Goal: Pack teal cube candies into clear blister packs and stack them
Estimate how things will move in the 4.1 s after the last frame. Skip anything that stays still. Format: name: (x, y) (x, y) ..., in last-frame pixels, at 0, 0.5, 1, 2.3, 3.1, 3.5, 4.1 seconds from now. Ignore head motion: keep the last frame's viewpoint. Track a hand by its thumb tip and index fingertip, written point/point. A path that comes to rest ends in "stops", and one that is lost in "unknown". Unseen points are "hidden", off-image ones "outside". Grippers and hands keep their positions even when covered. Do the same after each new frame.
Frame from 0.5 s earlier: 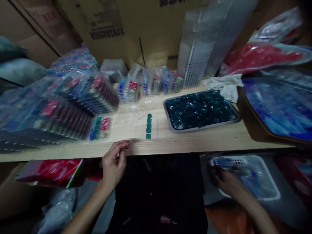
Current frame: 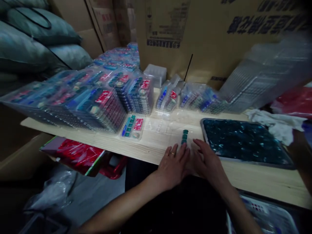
clear blister tray with a row of five teal cubes: (181, 141) (178, 147) (179, 147) (192, 162) (165, 165) (165, 155) (178, 144)
blister insert with red sachet and blue fork: (170, 96) (170, 96) (170, 94) (167, 151) (162, 162) (170, 154) (181, 142)
left hand: (191, 174)/(190, 152) (149, 136)/(148, 129) (178, 101)/(169, 85) (175, 174)/(160, 149) (147, 154)/(150, 149) (154, 158)/(153, 147) (171, 145)/(169, 142)
right hand: (194, 152)/(191, 141) (192, 155)/(186, 143) (195, 156)/(189, 145) (205, 181)/(200, 178) (158, 155)/(156, 153) (188, 155)/(182, 152) (189, 148)/(191, 142)

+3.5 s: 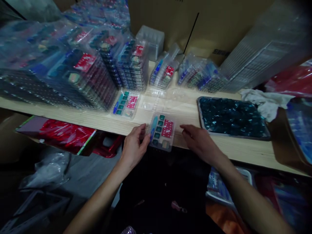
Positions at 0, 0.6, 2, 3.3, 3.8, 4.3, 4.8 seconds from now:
clear blister tray with a row of five teal cubes: (160, 132) (174, 121) (198, 111) (122, 101) stops
blister insert with red sachet and blue fork: (164, 132) (176, 120) (201, 111) (126, 101) stops
clear blister tray: (152, 105) (152, 105) (152, 105) (152, 105) (149, 104) (151, 109) (173, 126)
left hand: (149, 134)/(148, 125) (167, 122)/(164, 119) (172, 126)/(175, 121) (130, 117)/(130, 107) (156, 112)/(155, 105) (157, 125)/(161, 121) (181, 147)/(186, 144)
right hand: (183, 131)/(177, 128) (184, 124)/(186, 119) (206, 119)/(209, 113) unknown

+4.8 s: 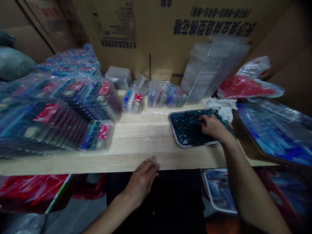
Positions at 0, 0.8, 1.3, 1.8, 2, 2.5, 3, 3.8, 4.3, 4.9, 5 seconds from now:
clear blister tray: (150, 150) (159, 140) (157, 145) stops
teal cube candy: hidden (176, 125) (167, 130) (157, 134) (157, 135) (153, 135) (152, 130) (158, 130) stops
left hand: (158, 173)/(162, 168) (169, 133)/(169, 129) (168, 131)/(167, 128) (157, 134)/(157, 129) (157, 134)/(156, 131) (150, 136)/(153, 130) (153, 128)/(152, 126) (154, 129)/(156, 121) (161, 133)/(160, 128) (161, 138)/(159, 132) (160, 138)/(158, 132)
right hand: (202, 124)/(200, 119) (180, 125)/(178, 124) (176, 125)/(172, 122) (172, 133)/(168, 126) (160, 138)/(157, 136) (181, 147)/(182, 149) (231, 146)/(233, 147) (167, 148)/(163, 139) (162, 141)/(162, 125) (162, 139)/(160, 137) (161, 140)/(158, 138)

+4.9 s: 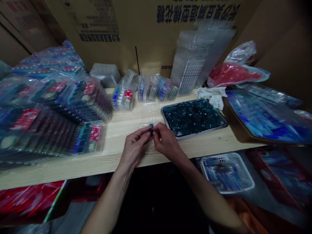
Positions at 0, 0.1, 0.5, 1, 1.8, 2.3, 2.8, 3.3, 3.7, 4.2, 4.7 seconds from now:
teal cube candy: (151, 132) (150, 132) (151, 137) (152, 139) hidden hidden (157, 123) (148, 122) (147, 125) (145, 125) (143, 131)
teal cube candy: hidden hidden hidden hidden hidden (179, 115) (161, 122) (161, 126) (156, 130) (149, 136) (149, 138)
left hand: (152, 133)/(151, 127) (152, 134)/(150, 128) (150, 137)/(152, 131) (151, 140)/(152, 136) (151, 133)/(157, 133) (156, 125)/(156, 120) (158, 122)/(157, 121) (148, 119)/(146, 120) (147, 125)/(148, 121) (144, 126)/(142, 125) (143, 130)/(142, 127)
right hand: (155, 134)/(152, 133) (154, 136)/(151, 134) (155, 138)/(151, 135) (155, 141)/(153, 139) (192, 123)/(192, 117) (181, 113)/(178, 112) (160, 127)/(157, 119) (160, 128)/(156, 122) (154, 136)/(148, 121) (151, 140)/(146, 124) (150, 137)/(144, 132)

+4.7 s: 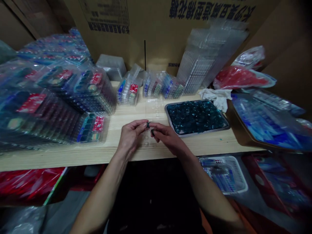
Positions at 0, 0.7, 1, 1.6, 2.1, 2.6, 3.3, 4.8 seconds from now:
teal cube candy: (148, 125) (146, 131) hidden hidden hidden hidden hidden hidden
left hand: (148, 124)/(146, 121) (146, 133)/(150, 128) (153, 130)/(153, 126) (154, 128)/(153, 125) (153, 130)/(155, 126) (153, 127)/(153, 123) (156, 130)/(156, 124) (152, 134)/(151, 134)
right hand: (154, 131)/(148, 126) (155, 135)/(152, 128) (154, 134)/(150, 125) (153, 132)/(153, 133) (155, 133)/(154, 132) (154, 131)/(152, 128) (158, 131)/(155, 128) (157, 132)/(153, 133)

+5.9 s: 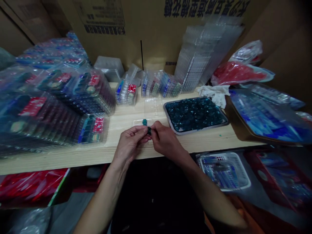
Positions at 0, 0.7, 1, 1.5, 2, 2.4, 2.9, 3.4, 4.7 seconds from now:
clear blister tray: (143, 131) (143, 131) (143, 131) (142, 133) (144, 132) (142, 133) (140, 133) (142, 133) (135, 134)
teal cube candy: hidden hidden hidden hidden hidden hidden (193, 112) (153, 132) (149, 129)
left hand: (149, 129)/(148, 128) (149, 134)/(153, 126) (149, 131)/(151, 126) (140, 134)/(142, 130) (150, 137)/(154, 136) (148, 140)/(150, 138) (145, 139)/(147, 135) (145, 142)/(150, 138) (149, 130)/(147, 124)
right hand: (152, 131)/(150, 131) (153, 131)/(152, 131) (155, 130)/(154, 131) (188, 115)/(188, 111) (188, 118)/(188, 114) (191, 116)/(188, 114) (190, 112)/(186, 111) (156, 132)/(153, 127) (155, 136)/(146, 127)

